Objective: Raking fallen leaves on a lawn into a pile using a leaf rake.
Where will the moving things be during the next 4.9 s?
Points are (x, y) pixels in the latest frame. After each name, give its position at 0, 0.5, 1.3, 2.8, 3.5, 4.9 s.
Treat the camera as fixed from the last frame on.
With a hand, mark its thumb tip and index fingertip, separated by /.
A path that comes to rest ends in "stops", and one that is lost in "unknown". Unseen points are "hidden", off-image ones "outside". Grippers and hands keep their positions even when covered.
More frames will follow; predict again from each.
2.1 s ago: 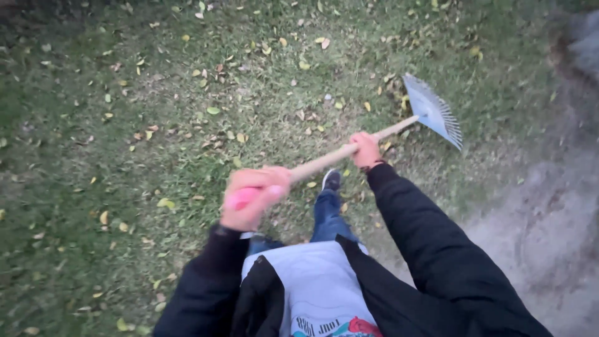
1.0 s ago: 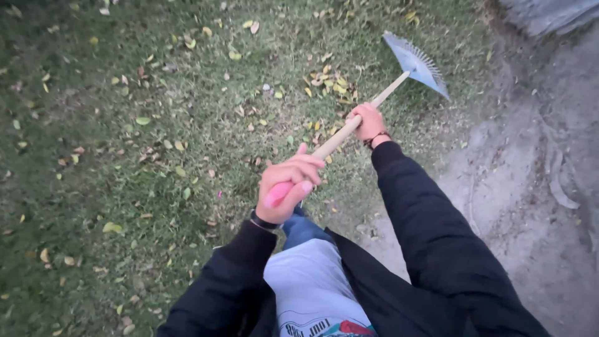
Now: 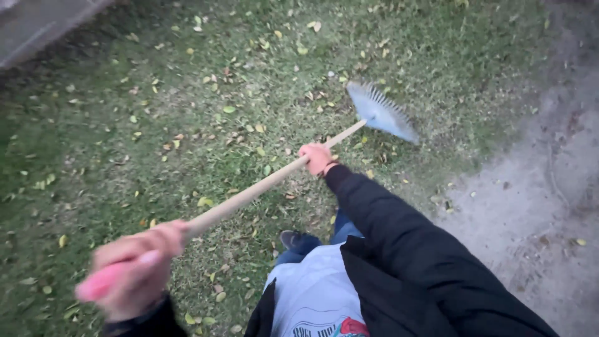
leaf rake with wooden handle and pink tip: (312, 155) (340, 158) (462, 52) (324, 260) (445, 107) outside
pile of yellow and brown leaves: (360, 117) (364, 110) (416, 41) (361, 253) (320, 122) (320, 122)
left hand: (156, 262)/(147, 277) (145, 304)/(150, 316) (454, 83)/(452, 83) outside (346, 240)/(339, 231) outside
right hand: (306, 161)/(304, 160) (323, 162)/(325, 162) (443, 80)/(443, 69) (313, 233)/(312, 234) (411, 115)/(408, 114) outside

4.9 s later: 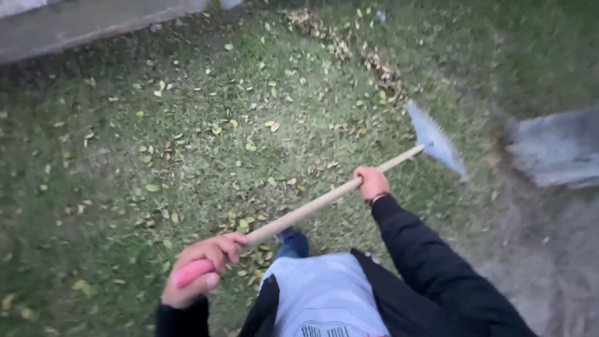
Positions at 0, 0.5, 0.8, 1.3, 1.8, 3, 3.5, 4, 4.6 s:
leaf rake with wooden handle and pink tip: (363, 179) (379, 97) (391, 91) (354, 119) (164, 197) (339, 110) (222, 156) (18, 236) (164, 223)
left hand: (215, 280)/(221, 274) (304, 111)/(303, 121) (339, 83)/(335, 99) (286, 127)/(285, 138) outside (282, 117)/(280, 125) (121, 186)/(123, 195) outside outside
right hand: (360, 183)/(356, 182) (374, 121)/(377, 119) (381, 120)/(386, 117) (359, 139)/(362, 139) (209, 198)/(212, 202) (346, 134)/(347, 126) (243, 153)/(250, 162) (84, 231)/(94, 230) (205, 215)/(209, 216)

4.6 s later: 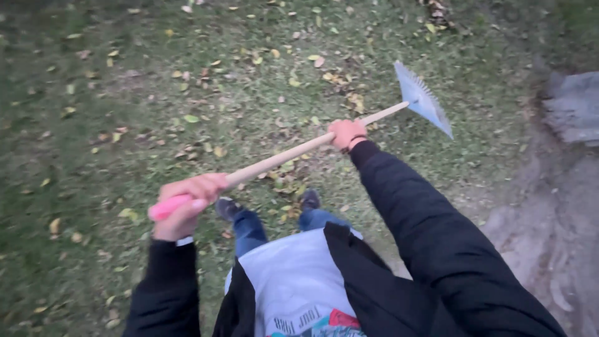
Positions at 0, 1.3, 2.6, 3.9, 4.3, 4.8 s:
leaf rake with wooden handle and pink tip: (339, 134) (246, 222) (317, 255) outside outside outside
left hand: (203, 206)/(204, 208) outside outside outside outside outside
right hand: (332, 136)/(332, 139) (267, 201)/(257, 193) (320, 214)/(316, 212) outside outside outside

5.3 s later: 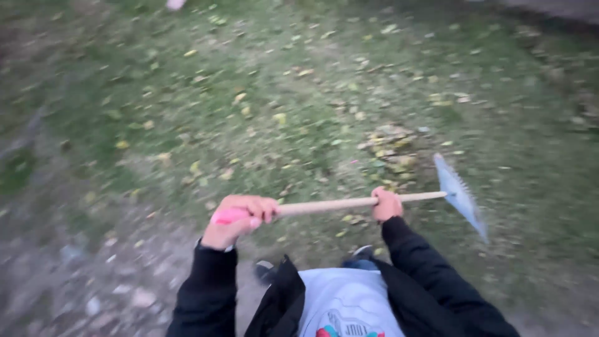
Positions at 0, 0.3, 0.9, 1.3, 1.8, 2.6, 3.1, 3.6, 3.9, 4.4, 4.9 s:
leaf rake with wooden handle and pink tip: (377, 200) (464, 191) (533, 108) (591, 44) outside outside outside outside outside outside outside
strip of dry brown leaves: (574, 92) (574, 92) (574, 92) (574, 92) (574, 92) (574, 92) (574, 92) (574, 92) outside outside outside
left hand: (260, 223)/(256, 226) (384, 189)/(372, 195) (476, 57)/(464, 66) outside outside outside outside outside outside outside outside
right hand: (378, 202)/(376, 202) (441, 199)/(441, 197) (494, 142)/(493, 140) (539, 93)/(540, 89) outside outside outside outside outside outside outside

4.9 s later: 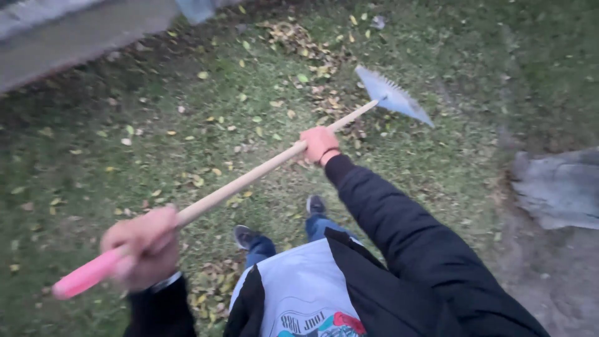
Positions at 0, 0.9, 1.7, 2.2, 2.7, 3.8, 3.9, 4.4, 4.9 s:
leaf rake with wooden handle and pink tip: (311, 141) (273, 184) (235, 242) (343, 164) (257, 233) (241, 275) (273, 243) (335, 191) (223, 261)
strip of dry brown leaves: (329, 101) (310, 117) (286, 143) (298, 134) (298, 134) (256, 182) (275, 166) (275, 166) (233, 190)
left hand: (129, 263)/(143, 250) (182, 256)/(189, 268) outside (302, 202)/(302, 209) (182, 312)/(191, 318) outside (201, 318)/(207, 322) (293, 232)/(297, 239) outside
right hand: (298, 145)/(305, 147) (281, 176)/(285, 175) (255, 221)/(253, 222) (351, 157)/(349, 157) (272, 209)/(274, 212) (246, 264)/(243, 262) (277, 235)/(275, 232) (339, 189)/(338, 185) (247, 240)/(243, 241)

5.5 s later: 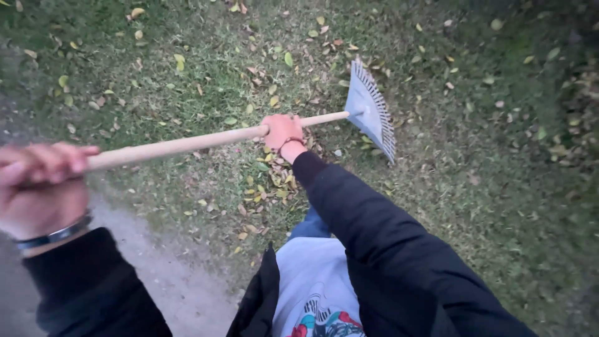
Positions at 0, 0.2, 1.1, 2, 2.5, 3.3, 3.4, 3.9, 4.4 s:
leaf rake with wooden handle and pink tip: (267, 130) (320, 159) (564, 250) (257, 157) (205, 189) (536, 325) (566, 329) outside outside
strip of dry brown leaves: (328, 98) (361, 99) (361, 99) (314, 118) (273, 176) (332, 108) stops
left hand: (24, 173)/(37, 184) (106, 208)/(118, 216) (547, 256)/(547, 258) (105, 208)/(107, 204) outside outside outside outside outside
right hand: (269, 132)/(262, 137) (313, 156)/(308, 156) (531, 237)/(529, 234) (266, 157)/(261, 154) (210, 188)/(215, 185) (480, 263)/(487, 263) (503, 271)/(510, 270) outside outside

